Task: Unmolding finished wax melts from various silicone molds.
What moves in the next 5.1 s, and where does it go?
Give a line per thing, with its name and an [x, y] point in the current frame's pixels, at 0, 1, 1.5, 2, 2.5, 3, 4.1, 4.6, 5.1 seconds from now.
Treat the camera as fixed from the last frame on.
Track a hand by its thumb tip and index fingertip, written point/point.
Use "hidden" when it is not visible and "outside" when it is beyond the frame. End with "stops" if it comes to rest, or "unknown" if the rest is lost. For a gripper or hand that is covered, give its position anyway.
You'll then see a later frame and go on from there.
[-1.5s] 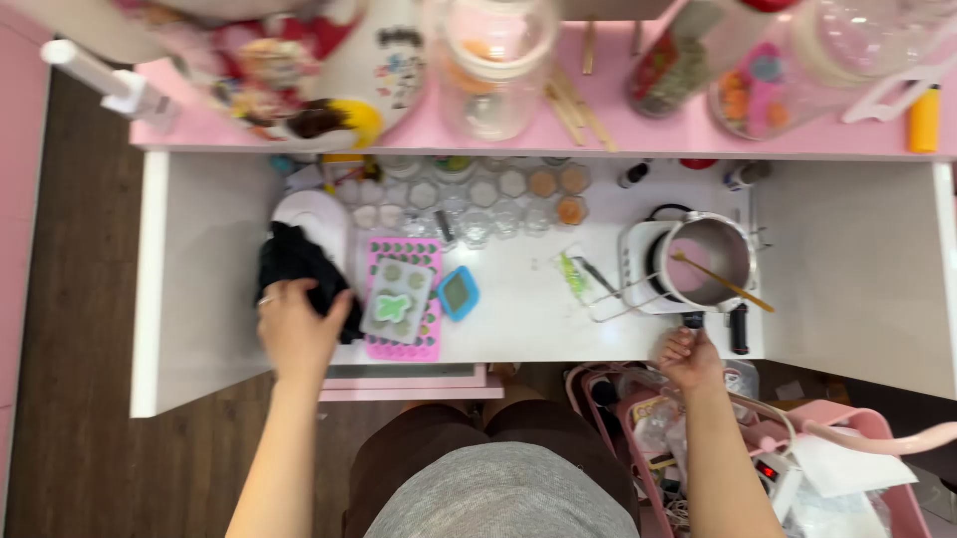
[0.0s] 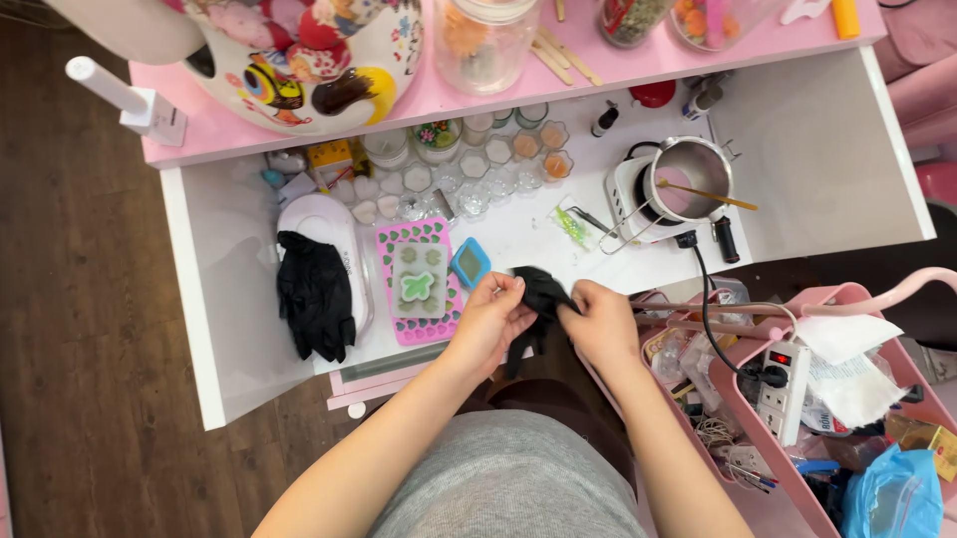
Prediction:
left hand: [516, 279]/[512, 286] [503, 280]/[508, 271] [506, 283]/[505, 272] [515, 284]/[521, 299] [495, 254]/[502, 264] [544, 335]/[537, 322] [595, 322]/[596, 296] [600, 302]/[594, 291] [649, 355]/[643, 352]
right hand: [558, 307]/[579, 310] [535, 285]/[544, 287] [543, 284]/[530, 288] [571, 294]/[566, 303] [567, 350]/[571, 343] [570, 343]/[577, 330] [630, 256]/[604, 287] [639, 314]/[644, 314] [650, 355]/[636, 345]

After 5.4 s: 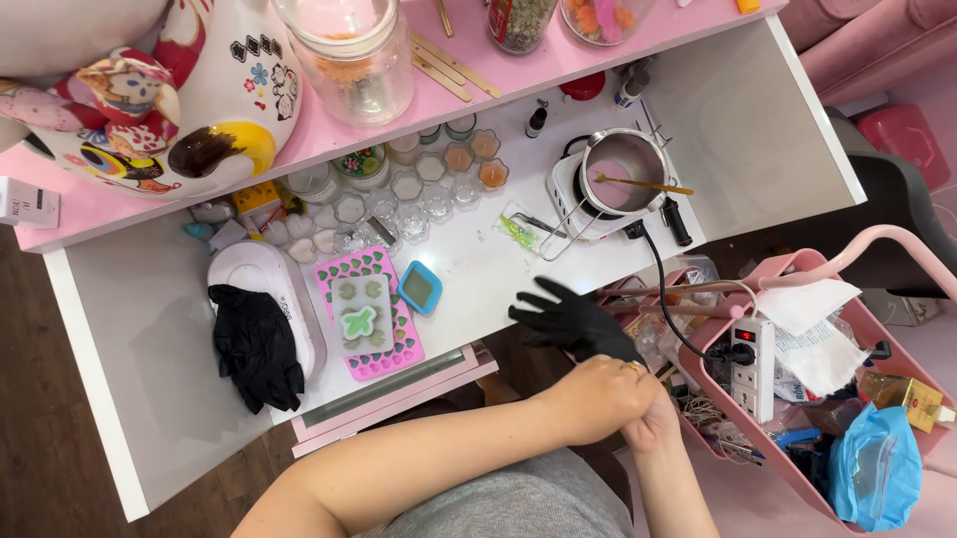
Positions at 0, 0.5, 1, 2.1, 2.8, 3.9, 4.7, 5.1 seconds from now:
left hand: [634, 399]/[633, 387] [644, 416]/[644, 408] [589, 378]/[571, 359] [573, 341]/[550, 334] [617, 426]/[609, 420] [387, 354]/[380, 353] [496, 340]/[490, 313] [517, 319]/[521, 319]
right hand: [635, 366]/[626, 363] [609, 374]/[601, 364] [592, 336]/[584, 315] [602, 347]/[566, 327] [604, 311]/[571, 284] [469, 337]/[441, 325] [535, 327]/[526, 318] [545, 328]/[541, 328]

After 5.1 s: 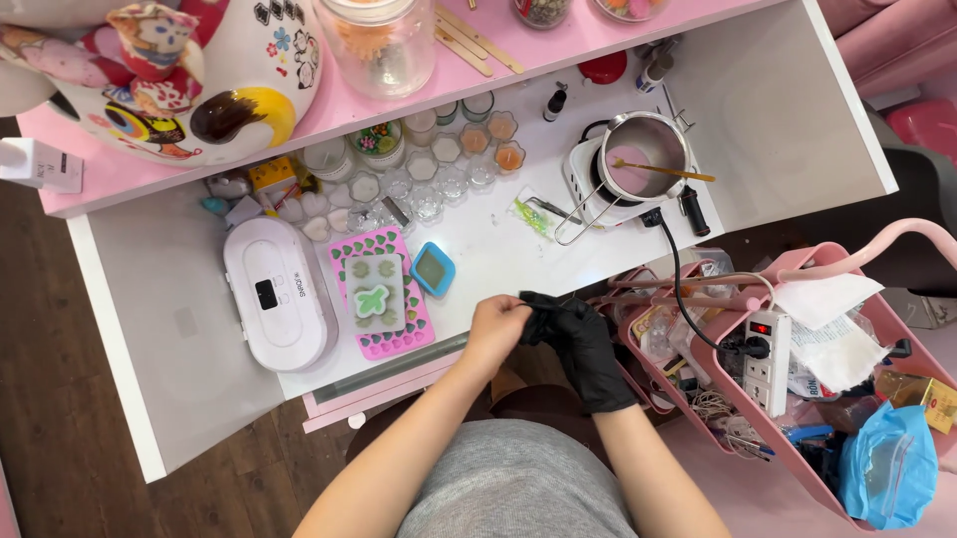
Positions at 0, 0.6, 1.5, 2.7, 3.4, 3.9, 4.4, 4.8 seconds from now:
left hand: [526, 310]/[530, 310] [521, 309]/[527, 317] [546, 342]/[546, 333] [515, 353]/[510, 342] [529, 297]/[507, 227] [555, 312]/[561, 307] [567, 309]/[563, 324] [543, 309]/[519, 290]
right hand: [554, 320]/[550, 320] [560, 326]/[535, 323] [559, 342]/[555, 298] [571, 344]/[546, 332] [518, 311]/[517, 291] [520, 275]/[524, 279] [592, 251]/[583, 260] [630, 292]/[608, 285]

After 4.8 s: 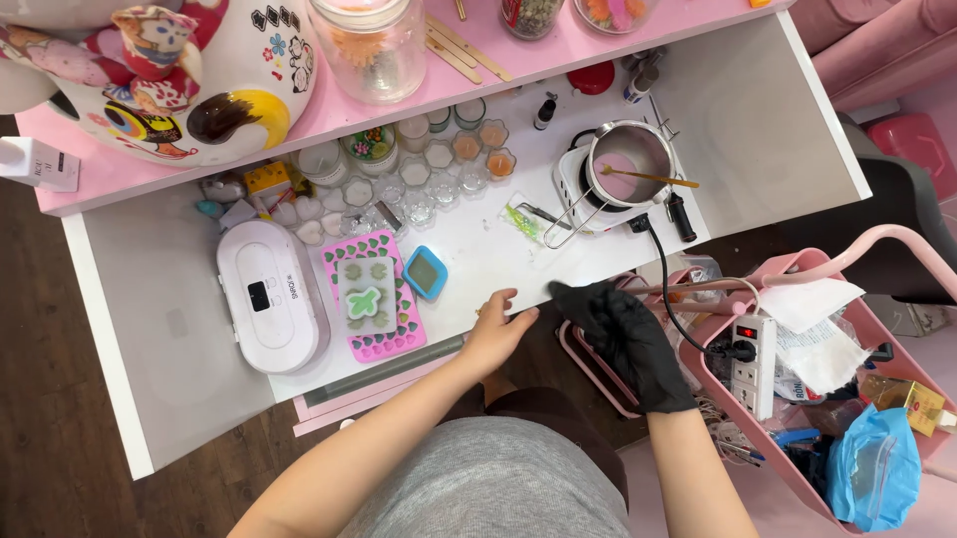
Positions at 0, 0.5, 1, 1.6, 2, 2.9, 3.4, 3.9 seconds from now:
left hand: [535, 312]/[511, 293] [548, 343]/[541, 342] [522, 424]/[517, 416] [564, 378]/[566, 365] [523, 344]/[519, 322] [558, 344]/[560, 314] [544, 352]/[551, 324] [469, 311]/[490, 281]
right hand: [619, 293]/[598, 287] [567, 325]/[564, 315] [542, 355]/[541, 355] [566, 380]/[561, 375] [547, 367]/[542, 364] [553, 311]/[549, 307] [554, 310]/[549, 308] [565, 306]/[560, 301]

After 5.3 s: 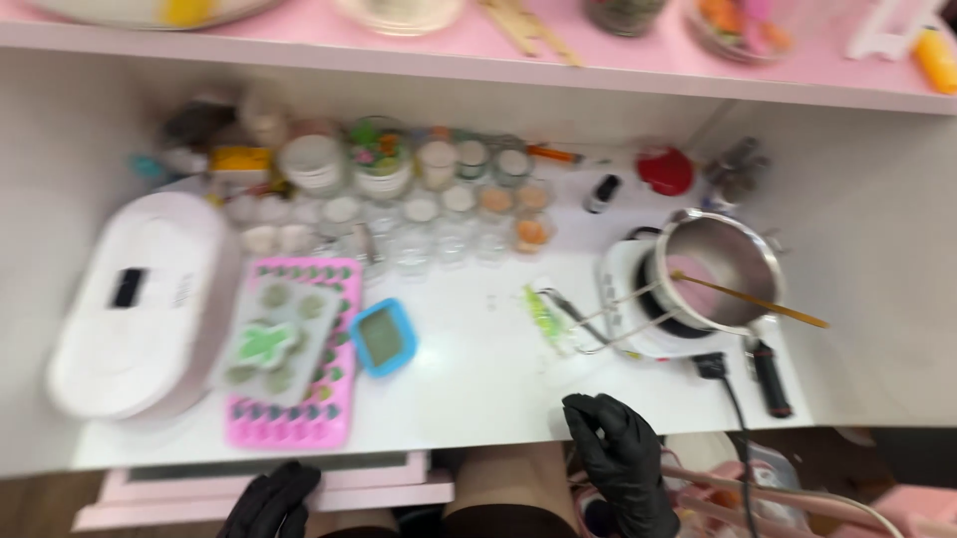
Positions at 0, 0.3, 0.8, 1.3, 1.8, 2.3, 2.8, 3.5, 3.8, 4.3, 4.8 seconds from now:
small translucent cactus mold: [263, 345] [263, 345] [253, 391] [381, 391] [441, 366] [437, 362] [455, 341] [486, 319] [487, 313] [484, 290] [484, 290]
green cactus wax melt: [263, 345] [263, 345] [256, 388] [385, 390] [441, 361] [433, 354] [361, 342] [432, 266] [449, 249] [418, 250] [418, 250]
blue square mold with wax: [383, 338] [383, 338] [383, 338] [383, 338] [383, 338] [383, 338] [383, 338] [383, 338] [383, 338] [383, 338] [398, 364]
pink drawer: [266, 490] [292, 499] [299, 516] stops
left hand: [290, 510]/[301, 480] [325, 497]/[319, 473] [301, 386]/[246, 337] [369, 422]/[351, 352] [450, 409]/[422, 340] [432, 376]/[407, 336] [325, 336]/[362, 334] [437, 238]/[437, 223] [449, 224]/[446, 222] [350, 249]/[338, 224] [383, 375]/[357, 335]
right hand: [575, 415]/[577, 398] [494, 423]/[489, 406] [411, 378]/[404, 360] [432, 385]/[421, 368] [493, 387]/[492, 355] [474, 376]/[472, 352] [485, 354]/[477, 341] [508, 336]/[503, 324] [503, 330]/[504, 310] [502, 303]/[511, 281] [451, 347]/[464, 347]

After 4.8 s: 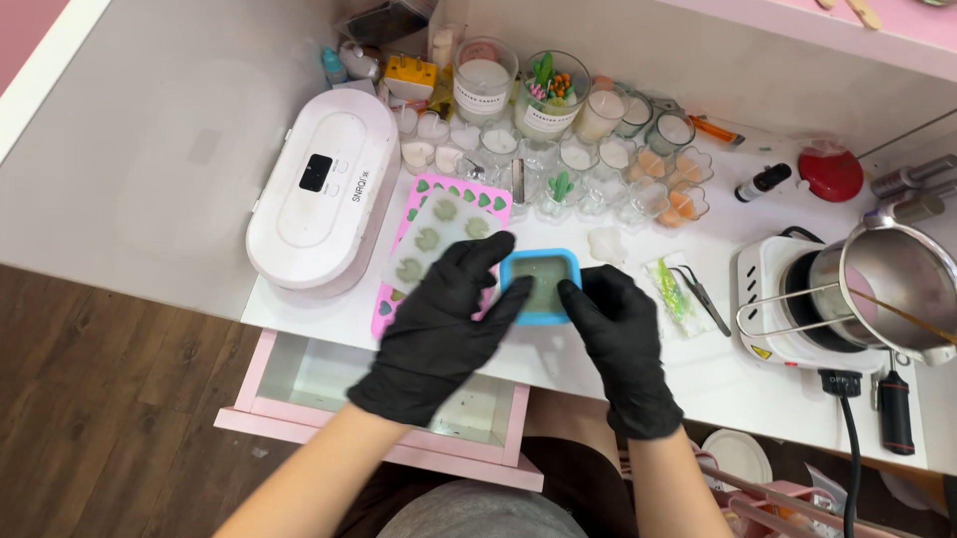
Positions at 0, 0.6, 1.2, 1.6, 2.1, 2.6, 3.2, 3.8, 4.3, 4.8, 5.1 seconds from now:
blue square mold with wax: [540, 287] [561, 333] [563, 341] [560, 341] [563, 341] [569, 334] [561, 352] [556, 356] [587, 359] [581, 349] [589, 359]
left hand: [523, 294]/[508, 248] [548, 305]/[556, 285] [539, 303]/[553, 291] [528, 303]/[537, 296] [529, 304]/[541, 302] [538, 315]/[545, 311] [542, 319]/[545, 323] [530, 313]/[534, 327] [552, 315]/[559, 328] [552, 316]/[555, 317] [566, 319]/[563, 326]
right hand: [563, 293]/[574, 297] [594, 318]/[600, 295] [604, 320]/[605, 303] [606, 317]/[600, 303] [617, 318]/[605, 304] [617, 311]/[601, 301] [591, 335]/[596, 314] [589, 332]/[586, 324] [585, 322]/[579, 311] [604, 341]/[605, 323] [617, 350]/[613, 339]

